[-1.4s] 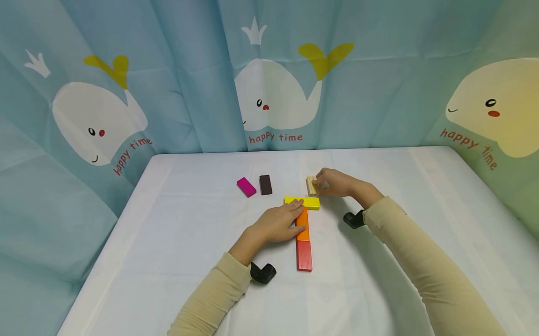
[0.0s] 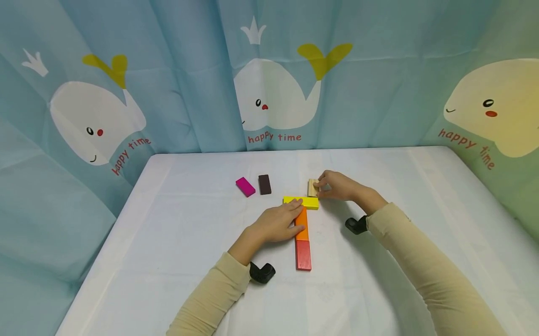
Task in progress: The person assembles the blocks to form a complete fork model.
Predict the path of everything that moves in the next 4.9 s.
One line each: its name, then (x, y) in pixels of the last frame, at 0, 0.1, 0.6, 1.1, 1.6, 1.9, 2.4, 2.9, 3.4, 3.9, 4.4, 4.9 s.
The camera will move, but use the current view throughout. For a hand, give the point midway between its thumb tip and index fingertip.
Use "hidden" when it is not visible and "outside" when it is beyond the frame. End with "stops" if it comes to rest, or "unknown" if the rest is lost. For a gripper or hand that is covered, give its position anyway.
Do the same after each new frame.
right hand: (326, 190) (326, 191) (326, 192) (327, 192) (327, 192) (327, 192) (326, 190) (324, 186) (319, 194) (315, 203) (312, 215) (309, 220)

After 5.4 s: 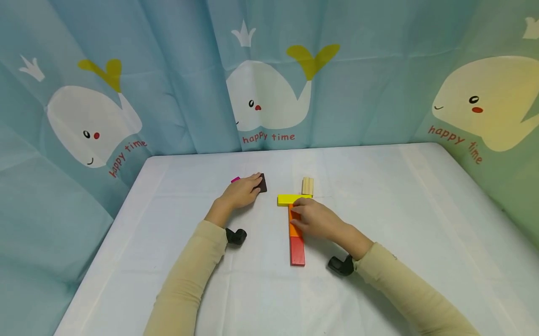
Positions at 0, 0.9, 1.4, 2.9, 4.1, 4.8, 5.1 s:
dark brown block: (261, 183) (266, 182) (271, 182) (281, 183) hidden (293, 184) (293, 185)
left hand: (271, 183) (276, 183) (281, 183) (292, 183) unknown

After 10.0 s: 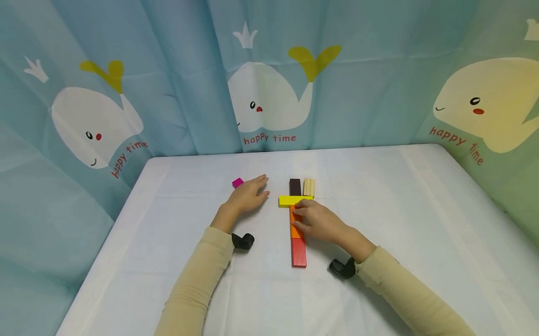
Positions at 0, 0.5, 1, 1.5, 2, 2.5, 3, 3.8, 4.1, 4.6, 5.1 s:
magenta block: (241, 187) (241, 187) (242, 187) (242, 187) (246, 186) (247, 186) (250, 186) (253, 186) (256, 186) (261, 186) (265, 187)
left hand: (279, 185) (267, 183) (258, 185) (253, 187) (256, 187) (258, 186) (260, 186) (264, 187) (267, 187) (271, 187) (275, 187)

